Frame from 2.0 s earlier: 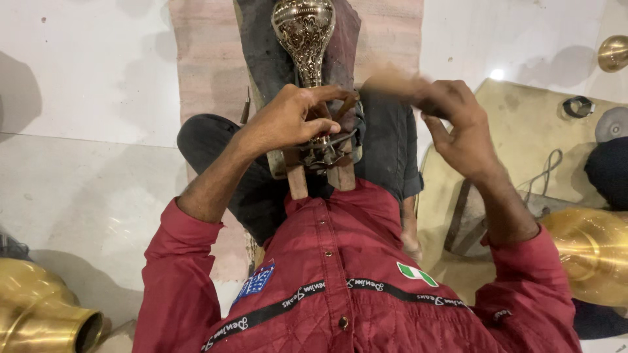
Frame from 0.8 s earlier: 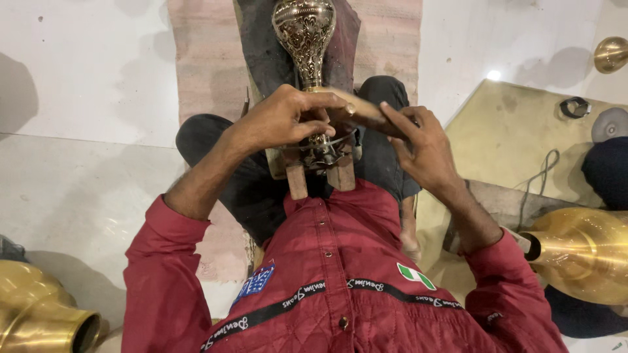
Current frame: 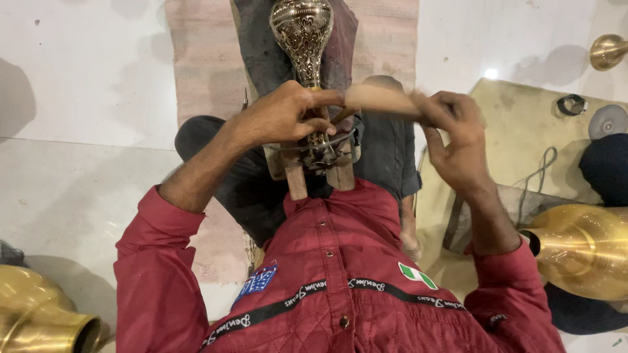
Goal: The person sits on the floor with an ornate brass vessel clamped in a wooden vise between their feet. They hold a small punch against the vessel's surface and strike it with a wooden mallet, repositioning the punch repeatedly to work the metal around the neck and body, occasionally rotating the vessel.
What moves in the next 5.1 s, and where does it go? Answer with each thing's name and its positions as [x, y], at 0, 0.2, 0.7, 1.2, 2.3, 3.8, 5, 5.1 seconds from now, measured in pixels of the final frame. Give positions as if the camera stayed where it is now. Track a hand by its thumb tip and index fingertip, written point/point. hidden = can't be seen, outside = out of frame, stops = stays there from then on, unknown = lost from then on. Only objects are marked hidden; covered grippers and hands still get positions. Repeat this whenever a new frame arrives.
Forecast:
flat wooden mallet stick: [410, 106] [413, 102] [418, 109] [416, 112] [410, 117] [415, 116] [367, 136] [373, 134]
small metal punch: [339, 117] [340, 117] [340, 118] [340, 117] [346, 113] [350, 114] [341, 85] [342, 88]
left hand: [325, 127]/[348, 100] [324, 126]/[347, 101] [325, 128]/[350, 103] [328, 126]/[351, 101] [335, 123]/[362, 97] [323, 117]/[359, 102] [332, 103]/[348, 77] [332, 105]/[348, 76]
right hand: [422, 127]/[430, 88] [424, 129]/[432, 90] [426, 129]/[428, 94] [425, 134]/[423, 99] [417, 142]/[426, 105] [418, 140]/[436, 106] [385, 162]/[382, 129] [382, 161]/[378, 128]

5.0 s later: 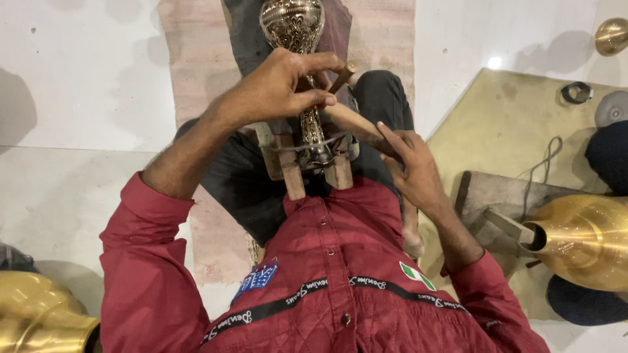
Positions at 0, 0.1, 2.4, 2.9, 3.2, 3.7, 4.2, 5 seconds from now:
flat wooden mallet stick: [367, 132] [373, 130] hidden [350, 137] [367, 100] [365, 94] [395, 60] [422, 60]
small metal punch: [339, 82] [340, 85] [281, 112] [294, 127] [282, 111] [325, 109] [334, 106] [336, 110]
ornate engraved brass vase: [296, 49] [296, 49] hidden [301, 64] stops
left hand: [330, 101]/[346, 74] [330, 103]/[346, 73] [295, 118]/[292, 113] [303, 130]/[299, 125] [288, 115]/[283, 111] [329, 129]/[331, 99] [331, 127]/[341, 96] [328, 130]/[339, 97]

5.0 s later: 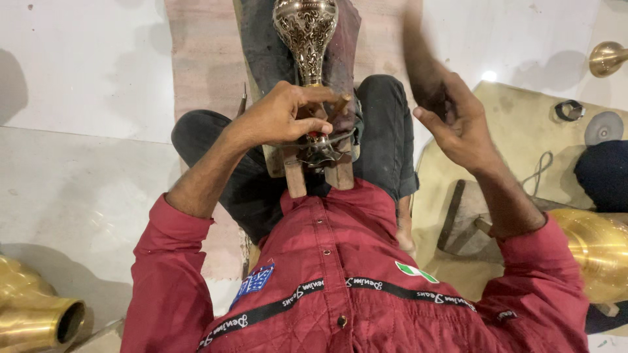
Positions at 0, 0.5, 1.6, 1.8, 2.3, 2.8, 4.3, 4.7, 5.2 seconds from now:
flat wooden mallet stick: [424, 67] [380, 99] [390, 63] [403, 49] [364, 43] [365, 50] [390, 55] [371, 47] [377, 53]
small metal punch: [337, 111] [321, 93] [303, 118] [302, 118] [302, 118] [302, 117] [301, 120] [304, 116] [283, 103]
left hand: [327, 129]/[340, 98] [324, 111]/[329, 86] [314, 124]/[299, 106] [311, 125]/[299, 103] [311, 127]/[300, 111] [308, 126]/[298, 103] [316, 126]/[303, 99] [315, 127]/[306, 103] [302, 114]/[287, 86]
right hand: [418, 112]/[417, 70] [406, 120]/[396, 80] [411, 71]/[376, 54] [418, 59]/[377, 40] [402, 65]/[358, 31] [400, 64]/[359, 38] [409, 59]/[370, 39] [407, 60]/[373, 34] [406, 69]/[383, 41]

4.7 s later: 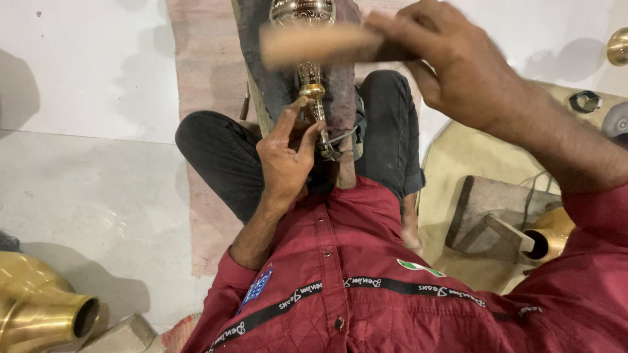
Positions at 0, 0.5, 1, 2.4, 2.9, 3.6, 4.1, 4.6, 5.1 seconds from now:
flat wooden mallet stick: [373, 43] [380, 49] [368, 86] [400, 52] [420, 43] [369, 97] [375, 80] [389, 48] [365, 48]
small metal punch: [307, 115] [286, 102] [325, 97] [327, 93] [330, 93] [328, 90] [304, 86] [292, 106] [292, 108]
left hand: [319, 125]/[309, 101] [305, 112]/[290, 85] [328, 116]/[328, 76] [329, 113]/[329, 74] [329, 113]/[332, 72] [328, 109]/[339, 70] [317, 101]/[309, 74] [307, 110]/[287, 94] [303, 113]/[288, 97]
right hand: [410, 56]/[374, 30] [410, 64]/[386, 36] [393, 110]/[380, 72] [418, 83]/[411, 45] [410, 84]/[413, 40] [388, 122]/[379, 83] [399, 111]/[387, 75] [406, 60]/[378, 40] [395, 55]/[343, 31]

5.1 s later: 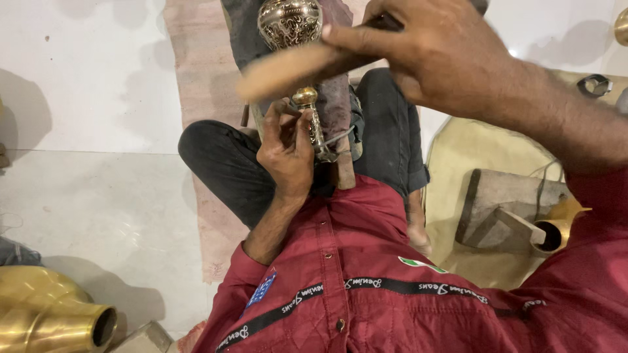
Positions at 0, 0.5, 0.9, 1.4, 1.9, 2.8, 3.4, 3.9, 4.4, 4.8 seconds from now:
flat wooden mallet stick: [358, 47] [367, 44] [362, 51] [358, 49] [350, 27] [349, 27] [348, 27] [373, 51] [369, 26] [411, 17]
small metal punch: [291, 112] [292, 114] [293, 113] [294, 111] [295, 109] [294, 103] [296, 101] [304, 93] [308, 87] [308, 86]
left hand: [303, 116]/[287, 100] [308, 116]/[289, 100] [308, 115]/[290, 99] [307, 116]/[291, 100] [306, 115]/[290, 95] [307, 111]/[286, 89] [307, 112]/[292, 87] [313, 105]/[300, 72] [316, 101]/[306, 66] [316, 101]/[305, 68]
right hand: [389, 52]/[334, 32] [384, 55]/[341, 43] [384, 52]/[340, 50] [377, 54]/[335, 35] [393, 50]/[351, 21] [392, 34]/[353, 11] [398, 42]/[357, 20] [401, 59]/[370, 37] [398, 54]/[379, 13] [407, 39]/[395, 9]

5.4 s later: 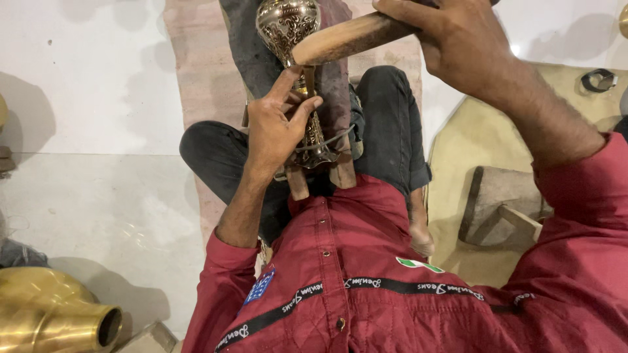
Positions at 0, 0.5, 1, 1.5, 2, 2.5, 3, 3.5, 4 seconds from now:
flat wooden mallet stick: [388, 27] [381, 22] [408, 13] [373, 71] [378, 59] [394, 59] [408, 53] [420, 43] [386, 59]
small metal punch: [309, 83] [310, 82] [311, 82] [312, 80] [325, 84] [329, 85] [329, 87] [330, 85] [320, 73]
left hand: [318, 99]/[306, 64] [320, 99]/[307, 59] [319, 101]/[312, 63] [316, 101]/[317, 61] [325, 105]/[329, 67] [326, 105]/[331, 66] [326, 106]/[335, 67] [326, 106]/[336, 66] [321, 93]/[328, 54]
right hand: [406, 33]/[397, 6] [407, 33]/[392, 10] [410, 37]/[404, 12] [396, 91]/[383, 51] [402, 91]/[395, 50] [412, 80]/[410, 37] [412, 85]/[410, 41] [411, 84]/[417, 39] [409, 92]/[402, 50]

